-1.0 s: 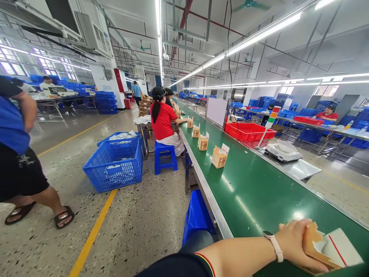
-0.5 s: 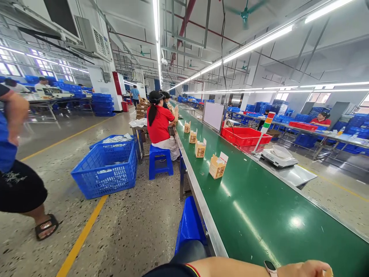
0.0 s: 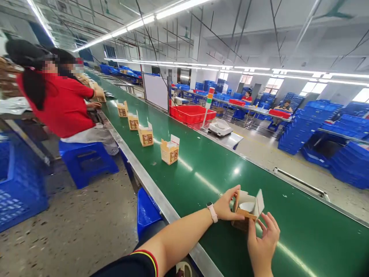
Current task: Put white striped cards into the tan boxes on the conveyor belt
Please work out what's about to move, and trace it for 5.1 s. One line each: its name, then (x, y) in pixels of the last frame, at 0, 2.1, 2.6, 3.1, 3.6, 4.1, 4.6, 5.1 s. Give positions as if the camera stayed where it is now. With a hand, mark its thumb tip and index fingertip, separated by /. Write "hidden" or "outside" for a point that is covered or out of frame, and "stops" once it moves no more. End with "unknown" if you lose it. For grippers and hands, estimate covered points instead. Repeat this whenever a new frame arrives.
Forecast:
tan cardboard box with white red-striped flap: (248, 209) (287, 239) (320, 273) outside outside hidden hidden hidden
tan cardboard box with white red-striped flap: (170, 152) (170, 152) (170, 152) (208, 184) (238, 200) (237, 215) (262, 243) (271, 255)
left hand: (248, 224)/(244, 188) (291, 229)/(283, 222) (199, 172)/(187, 163) (213, 190)/(202, 169) (239, 204)/(225, 179) (238, 227)/(227, 192) (250, 253)/(256, 225) (261, 258)/(260, 249)

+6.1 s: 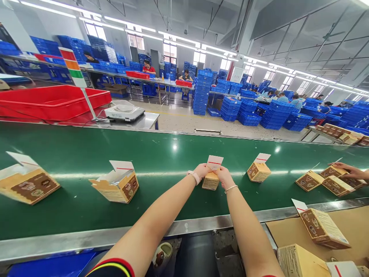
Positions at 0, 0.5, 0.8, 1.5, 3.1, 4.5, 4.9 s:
tan cardboard box with white red-striped flap: (211, 177) (279, 177) stops
tan cardboard box with white red-striped flap: (121, 185) (121, 185) (121, 185) (121, 185) (192, 182) (209, 183) (216, 181)
left hand: (217, 170)/(215, 168) (212, 161)/(210, 160) (145, 180)/(147, 178) (134, 183)/(130, 169) (184, 180)/(184, 170) (205, 183)/(207, 173) (214, 174)/(211, 166)
right hand: (210, 168)/(214, 167) (238, 170)/(240, 170) (217, 176)/(224, 169) (208, 187)/(215, 174) (186, 178)/(186, 182) (213, 172)/(216, 176) (220, 171)/(224, 170)

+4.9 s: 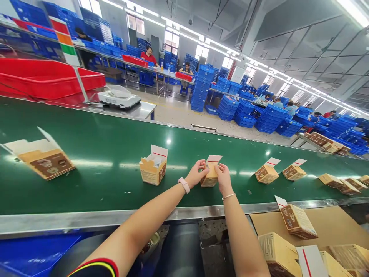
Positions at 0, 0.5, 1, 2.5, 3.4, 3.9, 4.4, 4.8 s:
tan cardboard box with white red-striped flap: (210, 174) (217, 175) (221, 175) (265, 177) stops
tan cardboard box with white red-striped flap: (153, 169) (153, 169) (153, 169) (153, 169) (218, 171) (224, 173) (231, 173) (238, 172)
left hand: (208, 169)/(206, 162) (216, 169)/(215, 169) (217, 164)/(217, 164) (191, 173)/(192, 159) (220, 179)/(218, 169) (225, 168)/(221, 167) (230, 171)/(223, 167) (185, 187)/(180, 189)
right hand: (214, 167)/(217, 166) (229, 175)/(220, 168) (222, 168)/(226, 169) (223, 175)/(228, 167) (223, 167)/(220, 172) (226, 167)/(228, 167) (238, 169)/(241, 169) (203, 178)/(211, 170)

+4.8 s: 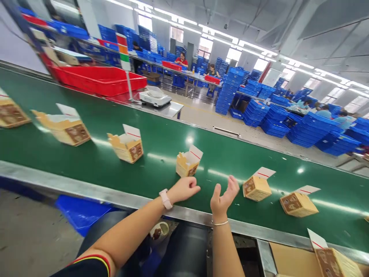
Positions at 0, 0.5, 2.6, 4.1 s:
tan cardboard box with white red-striped flap: (188, 164) (198, 165) (232, 181) (232, 181)
tan cardboard box with white red-striped flap: (127, 147) (127, 147) (127, 147) (202, 167)
left hand: (198, 190)/(193, 191) (195, 170)/(198, 162) (153, 162)/(148, 156) (205, 160)/(201, 154)
right hand: (218, 185)/(228, 178) (199, 168)/(197, 165) (203, 173)/(213, 166) (208, 161)/(214, 162)

